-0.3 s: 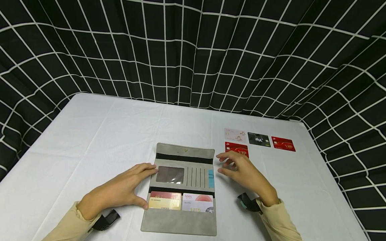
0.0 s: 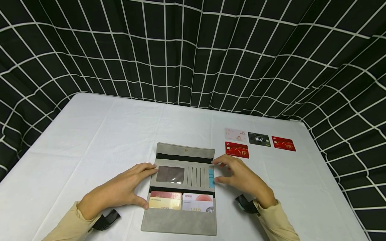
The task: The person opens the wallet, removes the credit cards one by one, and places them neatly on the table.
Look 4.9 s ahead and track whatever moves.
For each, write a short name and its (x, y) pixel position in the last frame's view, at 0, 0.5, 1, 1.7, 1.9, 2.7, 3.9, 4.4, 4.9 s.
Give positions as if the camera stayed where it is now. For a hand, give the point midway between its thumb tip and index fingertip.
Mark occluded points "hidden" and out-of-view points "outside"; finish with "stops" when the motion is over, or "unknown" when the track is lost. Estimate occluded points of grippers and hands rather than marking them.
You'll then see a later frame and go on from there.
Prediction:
right hand: (217, 173) (213, 182) (213, 182) (214, 181) (214, 181) (215, 180) (215, 181) (220, 180) (222, 177)

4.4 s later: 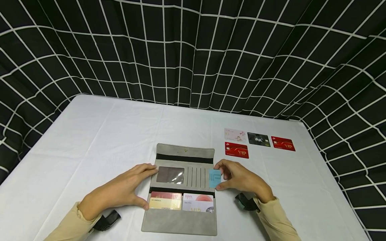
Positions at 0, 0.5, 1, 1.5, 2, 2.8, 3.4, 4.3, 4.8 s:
turquoise VIP card: (213, 179) (215, 179) (219, 178) (225, 176) (231, 168) (243, 159) (250, 154) (261, 150) (265, 151)
right hand: (220, 180) (222, 177) (228, 177) (233, 175) (240, 165) (252, 158) (261, 154) (275, 149) (279, 148)

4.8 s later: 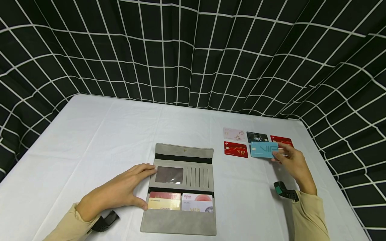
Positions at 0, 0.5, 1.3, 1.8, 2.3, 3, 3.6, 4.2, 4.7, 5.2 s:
right hand: (279, 148) (277, 151) (275, 154) (274, 150) (266, 148) (247, 152) (235, 158) (218, 172) (210, 192) (206, 197)

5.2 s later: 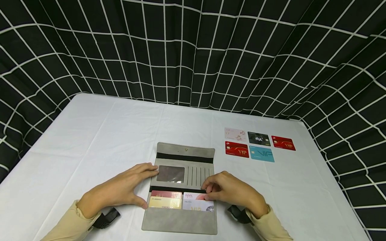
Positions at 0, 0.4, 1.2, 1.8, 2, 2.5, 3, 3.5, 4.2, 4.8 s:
white card with red circles: (198, 197) (198, 196) (199, 195) (200, 193) (200, 193) (200, 186) (206, 181) (208, 178) (229, 164) (247, 157)
right hand: (207, 196) (206, 197) (208, 191) (208, 192) (209, 192) (210, 185) (215, 177) (218, 174) (241, 160) (259, 153)

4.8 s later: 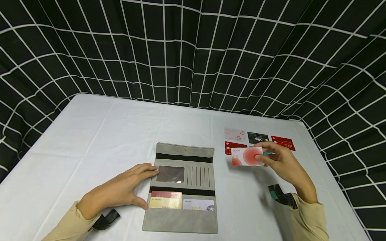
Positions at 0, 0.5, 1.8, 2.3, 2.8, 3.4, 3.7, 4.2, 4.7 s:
white card with red circles: (247, 157) (256, 154) (276, 153) (282, 152) (289, 152) (291, 157) (289, 157) stops
right hand: (259, 153) (267, 150) (288, 149) (294, 149) (303, 149) (305, 155) (306, 156) (303, 157) (303, 159)

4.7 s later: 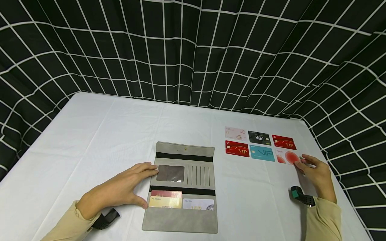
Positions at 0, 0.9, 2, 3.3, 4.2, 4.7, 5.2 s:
right hand: (304, 158) (300, 154) (268, 152) (232, 169) (220, 180) (210, 191) (207, 201)

